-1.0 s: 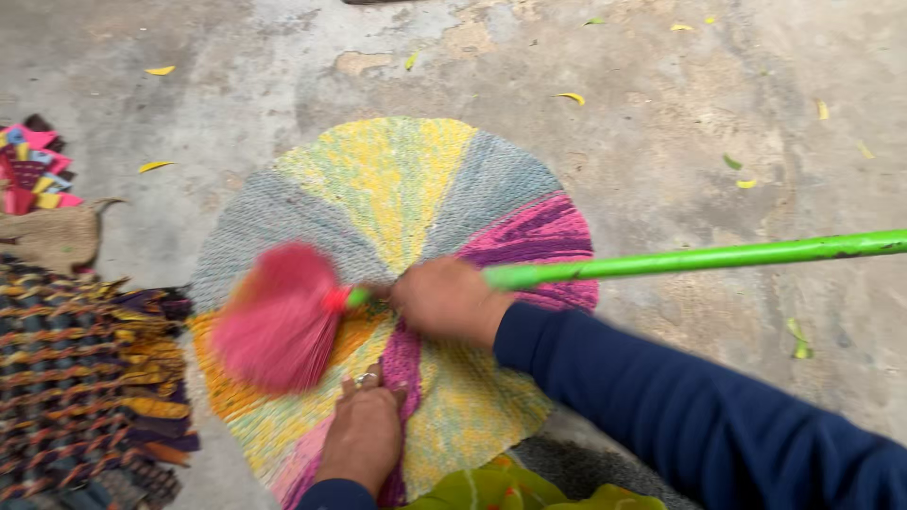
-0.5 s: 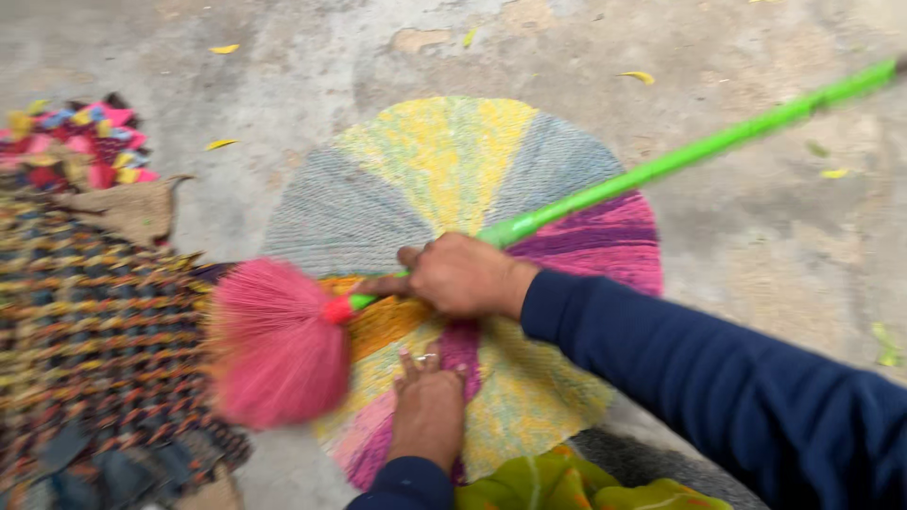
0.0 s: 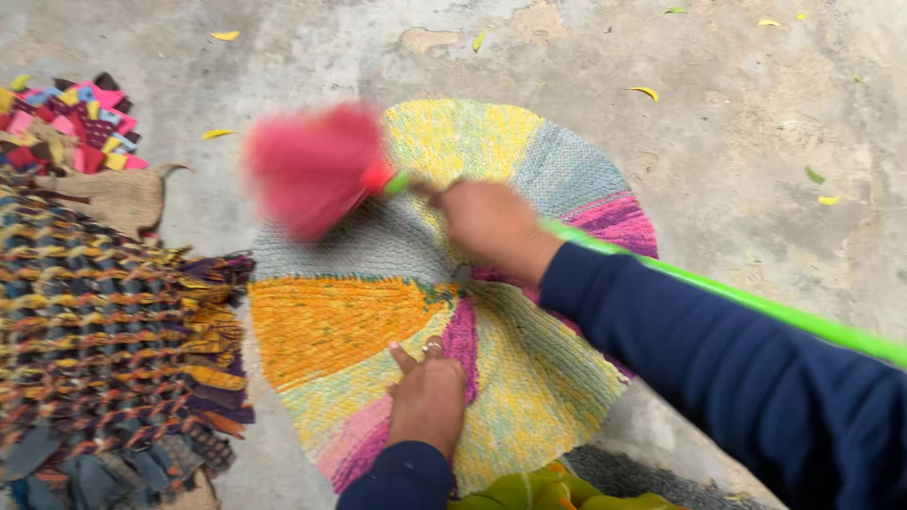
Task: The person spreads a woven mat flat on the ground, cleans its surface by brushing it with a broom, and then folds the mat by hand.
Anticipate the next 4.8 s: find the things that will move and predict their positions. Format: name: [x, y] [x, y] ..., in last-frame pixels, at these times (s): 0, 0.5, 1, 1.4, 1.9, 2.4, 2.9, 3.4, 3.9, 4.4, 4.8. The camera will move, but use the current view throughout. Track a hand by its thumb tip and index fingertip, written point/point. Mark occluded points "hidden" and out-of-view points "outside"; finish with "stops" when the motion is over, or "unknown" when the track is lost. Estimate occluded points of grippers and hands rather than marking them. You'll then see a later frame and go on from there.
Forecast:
round multicolored woven mat: [453, 290] [453, 290] [453, 290] [453, 290] [453, 290] [451, 257] [697, 365] hidden hidden hidden [854, 328]
pink broom with green handle: [394, 183] [620, 153] [656, 247] [648, 332] [723, 330] [784, 333] hidden hidden hidden hidden hidden
left hand: [445, 381]/[447, 373] [440, 382]/[445, 380] [434, 383]/[442, 369] [436, 382]/[440, 372] [555, 440]/[537, 397] [525, 338]/[512, 334] unknown
right hand: [457, 223]/[431, 206] [634, 184]/[633, 169] [670, 287]/[650, 252] [676, 380]/[667, 324] [734, 368]/[741, 336] [805, 372]/[830, 335] outside/[886, 107] unknown

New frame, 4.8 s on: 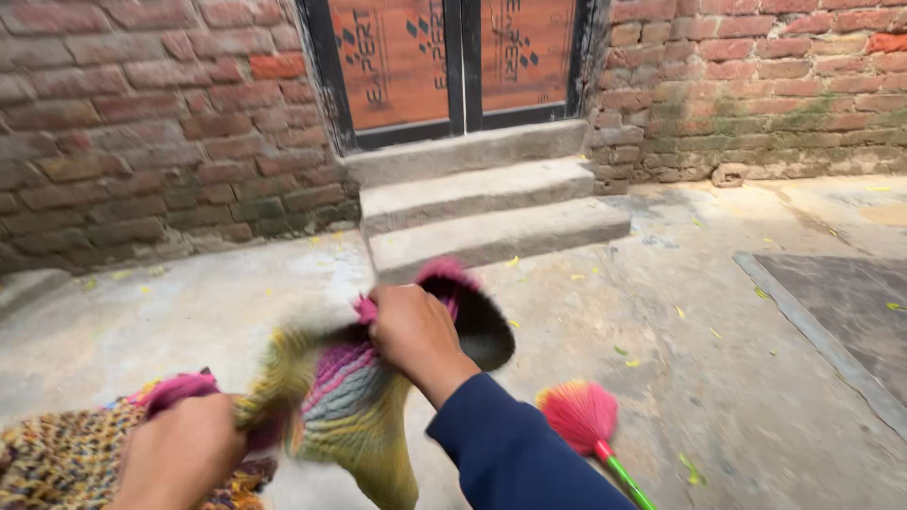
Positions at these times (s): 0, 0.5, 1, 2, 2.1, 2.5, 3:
round multicolored woven mat: [354, 390] [299, 410] [269, 404] outside outside hidden hidden
left hand: [168, 380]/[158, 372] [146, 341]/[157, 314] [144, 342]/[157, 313] unknown
right hand: [375, 304]/[363, 289] [382, 299]/[368, 284] [343, 315]/[327, 300] unknown

